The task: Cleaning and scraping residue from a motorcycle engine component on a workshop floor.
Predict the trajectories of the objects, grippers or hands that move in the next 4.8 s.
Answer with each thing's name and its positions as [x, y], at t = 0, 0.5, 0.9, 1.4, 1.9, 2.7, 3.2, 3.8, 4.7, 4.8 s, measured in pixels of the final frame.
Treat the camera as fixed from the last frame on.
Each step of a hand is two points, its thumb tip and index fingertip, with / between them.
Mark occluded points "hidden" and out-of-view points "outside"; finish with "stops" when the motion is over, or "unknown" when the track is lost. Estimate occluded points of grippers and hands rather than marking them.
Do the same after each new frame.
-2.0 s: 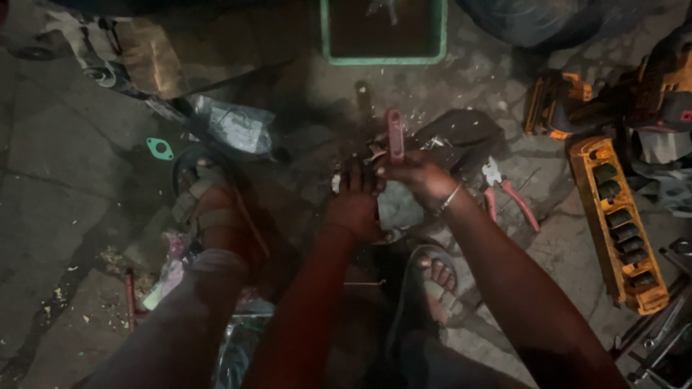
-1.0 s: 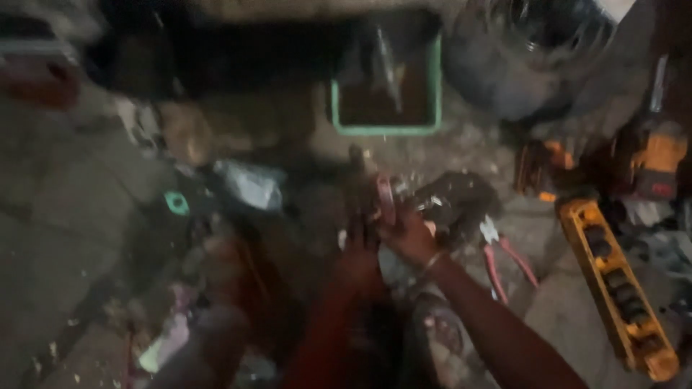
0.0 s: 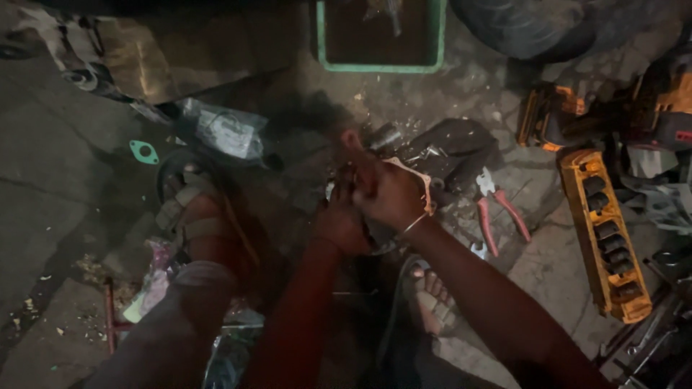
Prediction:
red-handled metal scraper: [371, 186] [359, 197] [357, 205] [445, 163] [411, 175] [408, 173] [428, 183] [456, 207] [414, 283] [415, 301]
left hand: [376, 248]/[366, 179] [375, 247]/[363, 182] [374, 239]/[366, 174] [379, 245]/[360, 172] [379, 246]/[360, 169] [381, 243]/[363, 169] [379, 242]/[361, 171] [380, 243]/[359, 170] [383, 247]/[359, 173] [392, 252]/[360, 174]
right hand: [359, 191]/[360, 151] [356, 210]/[352, 174] [359, 222]/[357, 196] [430, 154]/[438, 152] [396, 178]/[406, 162] [390, 176]/[400, 180] [419, 183]/[420, 172] [442, 200]/[454, 193] [412, 277]/[408, 270] [423, 298]/[417, 291]

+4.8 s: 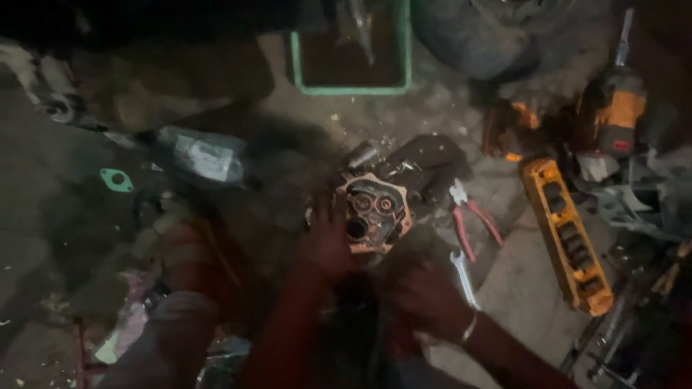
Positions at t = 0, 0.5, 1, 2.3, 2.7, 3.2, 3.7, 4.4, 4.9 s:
red-handled metal scraper: [398, 308] [515, 273] [466, 287] [426, 279] [419, 266] [419, 278] [420, 289] [415, 298] [420, 300]
metal engine cover with bearings: [365, 214] [364, 223] [359, 214] [367, 217] [366, 211] [364, 214] [370, 220] [371, 227] [369, 220]
left hand: [373, 262]/[338, 188] [399, 255]/[328, 232] [396, 244]/[336, 195] [401, 237]/[341, 200] [400, 235]/[342, 200] [389, 241]/[341, 207] [386, 242]/[346, 211] [386, 245]/[348, 220] [377, 249]/[354, 221]
right hand: [405, 305]/[399, 298] [492, 272]/[483, 258] [476, 343]/[465, 275] [421, 301]/[419, 261] [418, 287]/[412, 248] [401, 300]/[418, 271] [408, 309]/[419, 297] [402, 307]/[409, 273] [416, 312]/[414, 276]

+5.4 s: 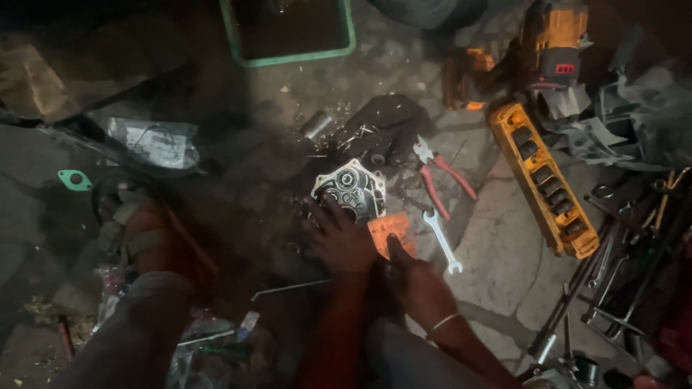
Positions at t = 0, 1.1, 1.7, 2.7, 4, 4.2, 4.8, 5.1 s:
red-handled metal scraper: [402, 261] [400, 255] [412, 262] [397, 263] [429, 249] [410, 256] [410, 249] [406, 259]
left hand: [360, 218]/[324, 196] [358, 220]/[327, 195] [368, 215]/[325, 195] [359, 215]/[328, 195] [381, 218]/[339, 191] [375, 213]/[343, 190] [373, 210]/[344, 191] [368, 219]/[341, 187]
right hand: [388, 270]/[391, 238] [396, 263]/[392, 234] [419, 290]/[414, 251] [404, 281]/[405, 265] [425, 273]/[426, 238] [419, 270]/[417, 248] [417, 263]/[417, 245] [416, 275]/[413, 260]

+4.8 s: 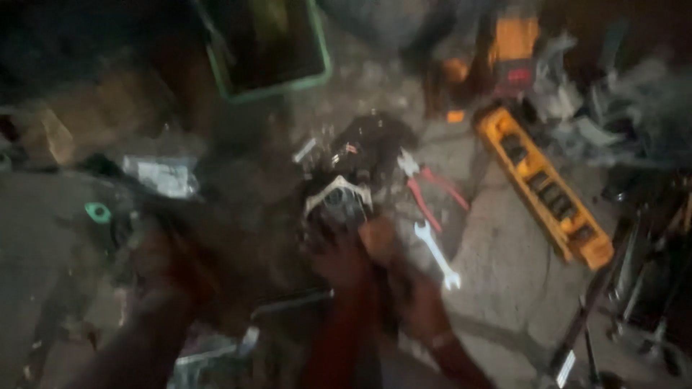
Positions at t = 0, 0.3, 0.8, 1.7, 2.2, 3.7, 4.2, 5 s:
red-handled metal scraper: [389, 268] [387, 279] [384, 272] [384, 269] [381, 272] [369, 273] [372, 264] [363, 253]
metal engine cover with bearings: [338, 212] [339, 213] [338, 213] [337, 206] [341, 210] [330, 214] [333, 210] [324, 177]
left hand: [358, 231]/[326, 214] [354, 240]/[325, 211] [347, 233]/[320, 215] [349, 229]/[328, 209] [355, 239]/[314, 204] [349, 232]/[306, 201] [352, 242]/[307, 196] [341, 217]/[315, 187]
right hand: [396, 282]/[397, 264] [396, 295]/[395, 279] [396, 285]/[394, 268] [388, 281]/[391, 264] [393, 285]/[388, 270] [381, 273]/[383, 255] [384, 276]/[388, 264] [377, 263]/[380, 249]

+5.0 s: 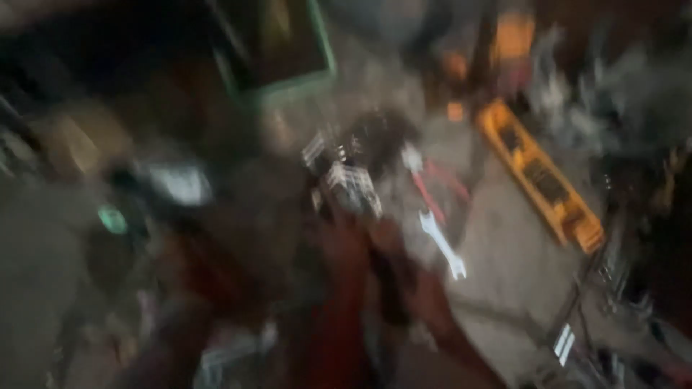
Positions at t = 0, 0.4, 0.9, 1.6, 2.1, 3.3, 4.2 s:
red-handled metal scraper: [389, 268] [394, 259] [394, 283] [400, 282] [403, 274] [401, 269] [398, 276]
metal engine cover with bearings: [348, 198] [352, 200] [354, 219] [360, 223] [360, 224] [359, 225] [357, 219]
left hand: [365, 234]/[340, 207] [372, 265]/[338, 234] [373, 243]/[333, 207] [381, 245]/[333, 209] [387, 252]/[334, 211] [396, 259]/[334, 212] [377, 241]/[332, 210]
right hand: [404, 276]/[405, 263] [399, 262]/[401, 250] [405, 287]/[403, 271] [410, 284]/[409, 267] [415, 278]/[414, 259] [405, 269]/[408, 253] [410, 280]/[407, 259]

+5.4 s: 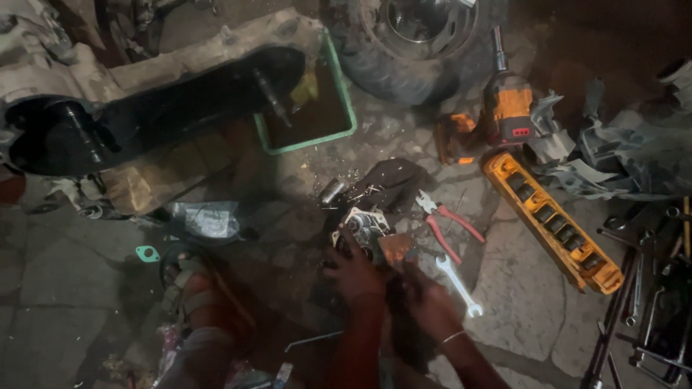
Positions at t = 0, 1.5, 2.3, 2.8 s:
red-handled metal scraper: [401, 281] [401, 293] stops
left hand: [395, 271]/[339, 227] [379, 261]/[356, 236] [381, 260]/[353, 231] [377, 255]/[360, 235]
right hand: [407, 286]/[407, 262] [410, 299]/[406, 277] [407, 296]/[409, 283] [408, 298]/[409, 284]

